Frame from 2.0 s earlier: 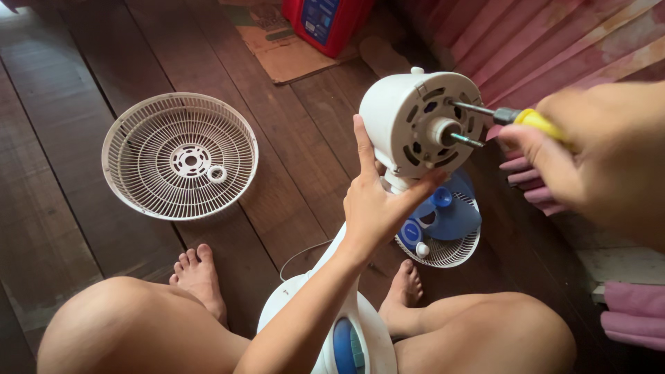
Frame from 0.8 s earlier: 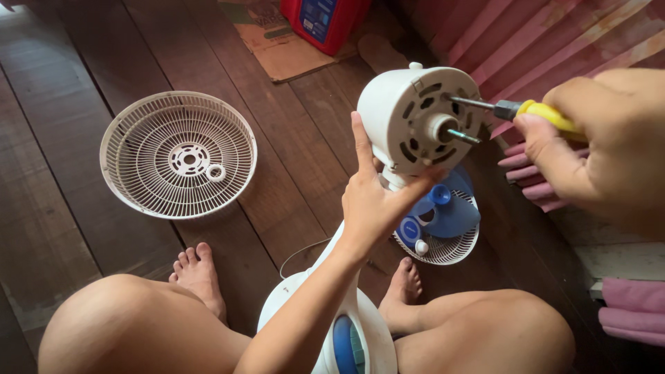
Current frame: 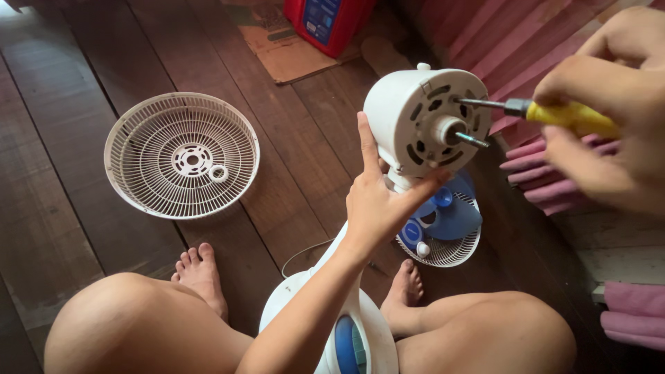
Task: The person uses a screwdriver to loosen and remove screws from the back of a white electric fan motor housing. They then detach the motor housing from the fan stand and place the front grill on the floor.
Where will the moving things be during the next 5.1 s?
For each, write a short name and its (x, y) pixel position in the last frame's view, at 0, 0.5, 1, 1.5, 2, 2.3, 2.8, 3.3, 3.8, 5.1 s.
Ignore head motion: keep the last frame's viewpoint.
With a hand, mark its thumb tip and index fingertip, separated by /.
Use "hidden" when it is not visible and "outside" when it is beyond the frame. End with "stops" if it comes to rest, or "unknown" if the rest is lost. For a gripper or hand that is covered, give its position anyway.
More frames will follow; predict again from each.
yellow-handled screwdriver: (538, 111) (527, 108) (529, 114) (529, 120) (537, 107) (499, 105) (529, 110) (540, 129) (393, 245) (499, 187)
white electric fan body: (425, 124) (422, 125) (423, 126) (421, 126) (424, 126) (425, 125) (422, 125) (405, 124) (376, 138) (413, 128)
left hand: (441, 178)/(348, 117) (440, 180)/(348, 118) (441, 180)/(349, 118) (439, 178)/(349, 119) (439, 180)/(350, 121) (439, 181)/(351, 119) (438, 178)/(348, 119) (419, 172)/(336, 114) (391, 181)/(320, 134) (362, 163)/(332, 119)
right hand: (560, 123)/(549, 99) (539, 116)/(536, 94) (538, 125)/(538, 99) (539, 137)/(535, 107) (532, 118)/(534, 119) (524, 136)/(526, 115) (517, 117)/(518, 117) (539, 148)/(537, 120) (381, 249)/(385, 243) (478, 158)/(482, 153)

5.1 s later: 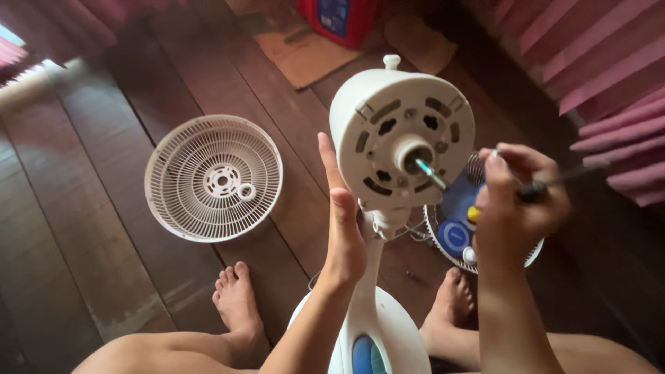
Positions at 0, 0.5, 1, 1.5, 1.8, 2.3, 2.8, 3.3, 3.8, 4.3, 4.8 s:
yellow-handled screwdriver: (525, 194) (547, 245) (523, 259) (423, 151) (416, 160) (424, 159) (450, 144) (447, 140) (444, 152) (441, 152) (431, 162)
white electric fan body: (401, 142) (415, 146) (412, 143) (402, 141) (404, 140) stops
small metal screw: (495, 153) (506, 187) hidden hidden hidden hidden hidden hidden hidden hidden hidden
left hand: (333, 197)/(321, 139) (327, 214)/(332, 134) (365, 188)/(336, 138) (380, 180)/(344, 139) (386, 178)/(348, 140) (388, 177)/(348, 138) stops
right hand: (495, 161)/(501, 154) (510, 196)/(515, 186) (467, 222)/(484, 197) (447, 160)/(430, 140) (435, 148)/(419, 143) (441, 141)/(429, 136) (431, 159)/(439, 131) (419, 154)/(439, 131) (424, 163)/(436, 143) (426, 163)/(433, 147) (420, 161)/(432, 149)

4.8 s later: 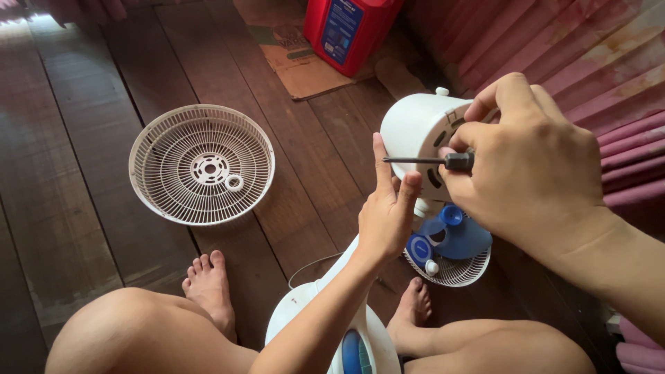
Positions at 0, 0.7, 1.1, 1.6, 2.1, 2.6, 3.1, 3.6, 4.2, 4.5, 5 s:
yellow-handled screwdriver: (458, 162) (460, 166) (458, 156) (456, 158) (459, 151) (586, 143) (541, 196) (509, 180) (486, 174) (476, 177) (485, 165)
left hand: (414, 173)/(369, 137) (413, 175)/(368, 140) (412, 173)/(368, 139) (411, 172)/(367, 138) (410, 170)/(367, 137) (398, 165)/(358, 136) (427, 184)/(355, 141) (418, 182)/(350, 144) (421, 183)/(352, 142) (418, 182)/(351, 145) (420, 175)/(350, 138)
right hand: (448, 160)/(461, 152) (451, 168)/(461, 155) (447, 164)/(456, 154) (447, 167)/(456, 152) (445, 161)/(461, 142) (543, 163)/(534, 159) (559, 226)/(567, 197) (517, 208)/(528, 172) (491, 200)/(482, 173) (478, 206)/(486, 178) (489, 195)/(516, 175)

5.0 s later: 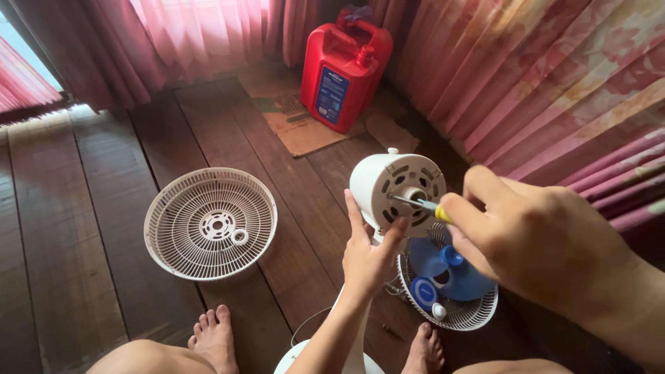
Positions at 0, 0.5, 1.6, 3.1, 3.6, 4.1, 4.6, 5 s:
yellow-handled screwdriver: (443, 212) (444, 208) (436, 210) (437, 206) (446, 204) (450, 214) (460, 224) (463, 226)
white electric fan body: (397, 197) (401, 198) (399, 198) (396, 200) (398, 201) (396, 203) (413, 205) (416, 204)
left hand: (401, 223)/(340, 194) (411, 226)/(341, 194) (409, 227)/(342, 196) (403, 227)/(341, 200) (409, 231)/(342, 200) (405, 229)/(341, 201) (422, 234)/(357, 199) (425, 233)/(358, 198)
right hand: (449, 238)/(469, 219) (452, 225)/(466, 210) (451, 235)/(453, 213) (451, 235)/(458, 207) (477, 222)/(502, 183) (497, 236)/(514, 219) (493, 252)/(535, 237) (505, 263)/(550, 251)

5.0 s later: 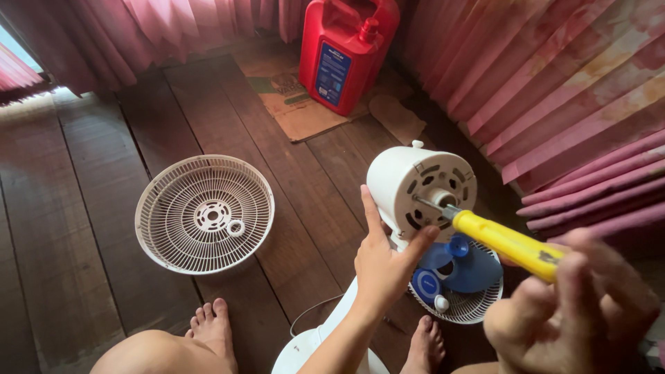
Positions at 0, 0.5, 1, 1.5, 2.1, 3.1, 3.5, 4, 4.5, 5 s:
yellow-handled screwdriver: (478, 229) (494, 237) (492, 249) (492, 233) (491, 236) (486, 242) (488, 240) (490, 248) stops
right hand: (528, 274)/(584, 263) (547, 276)/(589, 265) (547, 278)/(599, 269) (541, 286)/(603, 277) (536, 289)/(609, 279) (504, 261)/(580, 226) (513, 259)/(591, 224) (509, 273)/(582, 251) (499, 286)/(556, 267) (496, 280)/(542, 259)

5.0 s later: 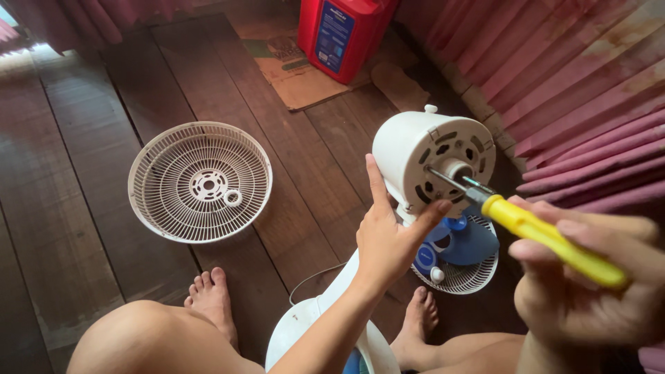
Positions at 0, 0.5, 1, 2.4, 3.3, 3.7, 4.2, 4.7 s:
yellow-handled screwdriver: (511, 216) (519, 211) (484, 203) (489, 186) (488, 187) (490, 185) (485, 179) (458, 174)
right hand: (512, 248)/(566, 225) (509, 250)/(552, 230) (488, 233)/(500, 194) (500, 213)/(514, 191) (486, 208)/(498, 182) (490, 206)/(513, 191) (509, 211)/(492, 175) (509, 210)/(501, 189)

